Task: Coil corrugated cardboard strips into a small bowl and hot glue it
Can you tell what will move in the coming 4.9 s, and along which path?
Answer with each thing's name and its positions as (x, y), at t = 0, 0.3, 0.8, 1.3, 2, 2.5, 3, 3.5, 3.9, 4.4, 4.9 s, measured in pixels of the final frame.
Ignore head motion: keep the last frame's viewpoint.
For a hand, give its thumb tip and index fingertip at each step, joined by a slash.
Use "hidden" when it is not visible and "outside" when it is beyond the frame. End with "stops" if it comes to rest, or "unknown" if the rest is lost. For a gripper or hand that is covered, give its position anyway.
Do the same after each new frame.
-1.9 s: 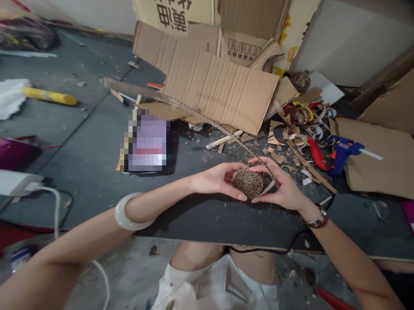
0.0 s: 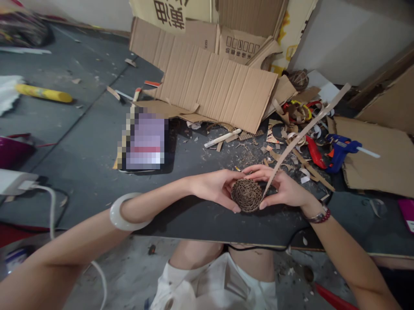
corrugated cardboard coil: (247, 195) (248, 175) (247, 190) (247, 195) (247, 181) (247, 200) (247, 180) (245, 200) (251, 181) (248, 178) (247, 198)
left hand: (241, 214)/(255, 191) (247, 196)/(254, 169) (245, 210)/(257, 186) (242, 212)/(256, 183) (247, 203)/(253, 184) (241, 220)/(258, 198) (248, 202)/(256, 179) (240, 222)/(257, 200) (247, 206)/(256, 182) (251, 196)/(254, 180) (242, 219)/(255, 200)
right hand: (259, 208)/(246, 180) (255, 194)/(256, 166) (262, 200)/(254, 177) (260, 210)/(246, 181) (260, 199)/(254, 170) (260, 220)/(241, 184) (255, 203)/(250, 168) (259, 218)/(241, 183) (257, 202)/(256, 169) (254, 201)/(256, 167) (259, 216)/(244, 176)

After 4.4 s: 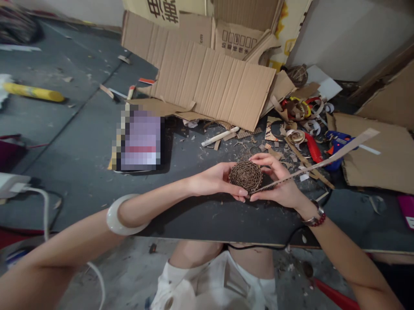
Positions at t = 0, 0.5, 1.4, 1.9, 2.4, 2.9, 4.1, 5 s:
corrugated cardboard coil: (246, 177) (244, 197) (246, 178) (242, 200) (247, 176) (246, 189) (246, 196) (245, 188)
left hand: (249, 195)/(252, 178) (240, 219)/(253, 199) (246, 198)/(250, 185) (237, 223)/(241, 214) (245, 193)/(250, 176) (244, 208)/(249, 191) (239, 216)/(251, 197) (242, 211)/(251, 192)
right hand: (252, 201)/(254, 166) (258, 216)/(241, 175) (251, 202)/(250, 163) (255, 223)/(238, 181) (249, 199)/(255, 161) (257, 209)/(247, 166) (258, 221)/(240, 177) (257, 210)/(245, 170)

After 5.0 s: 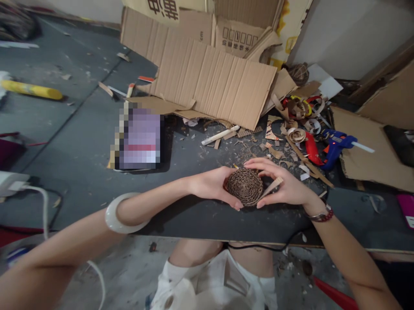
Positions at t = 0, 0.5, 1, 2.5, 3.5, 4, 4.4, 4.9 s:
corrugated cardboard coil: (245, 187) (251, 175) (245, 177) (251, 164) (249, 165) stops
cardboard strip with orange printed side: (309, 164) (309, 164) (309, 164) (309, 164) (305, 157) (337, 130) (346, 131) (301, 149)
left hand: (242, 210)/(251, 191) (245, 198)/(254, 174) (245, 200)/(252, 179) (240, 168)/(248, 163) (241, 167)/(244, 160) (241, 166)/(243, 160) (241, 166)/(244, 160) (242, 172)/(246, 166)
right hand: (258, 209)/(245, 169) (256, 200)/(254, 161) (253, 202)/(250, 158) (255, 170)/(255, 167) (299, 152)/(297, 151) (344, 130)/(346, 129) (326, 139)/(338, 132) (283, 160)/(275, 155)

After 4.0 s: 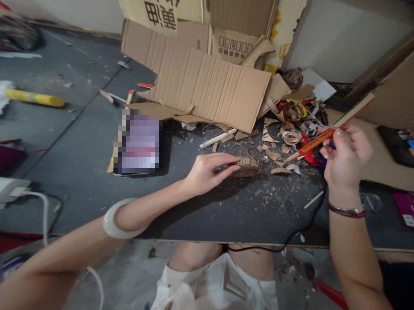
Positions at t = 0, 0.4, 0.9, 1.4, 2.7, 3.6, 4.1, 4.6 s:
cardboard strip with orange printed side: (328, 132) (335, 132) (294, 150) (296, 152) (273, 151) stops
blue hot glue gun: (325, 146) (325, 146) (325, 146) (325, 146) (366, 132) (297, 147) (292, 151) (294, 151)
right hand: (335, 131)/(337, 131) (318, 140)/(329, 133) (279, 161)/(271, 156) (280, 161)/(274, 156) (355, 139)/(359, 140) (280, 165)/(297, 144) (288, 164)/(295, 165) (292, 164)/(294, 160)

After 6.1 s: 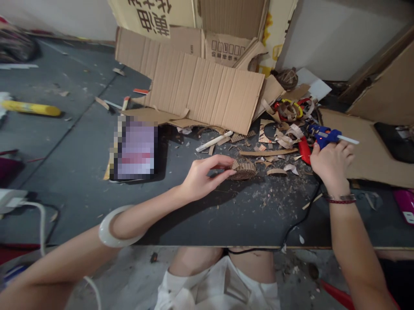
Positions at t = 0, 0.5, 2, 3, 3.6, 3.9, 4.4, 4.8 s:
left hand: (234, 173)/(233, 166) (234, 172)/(234, 165) (231, 175)/(242, 168) (232, 176)/(242, 169) (232, 177)/(243, 169) (233, 178)/(243, 171) (234, 173)/(243, 165) (234, 173)/(243, 164)

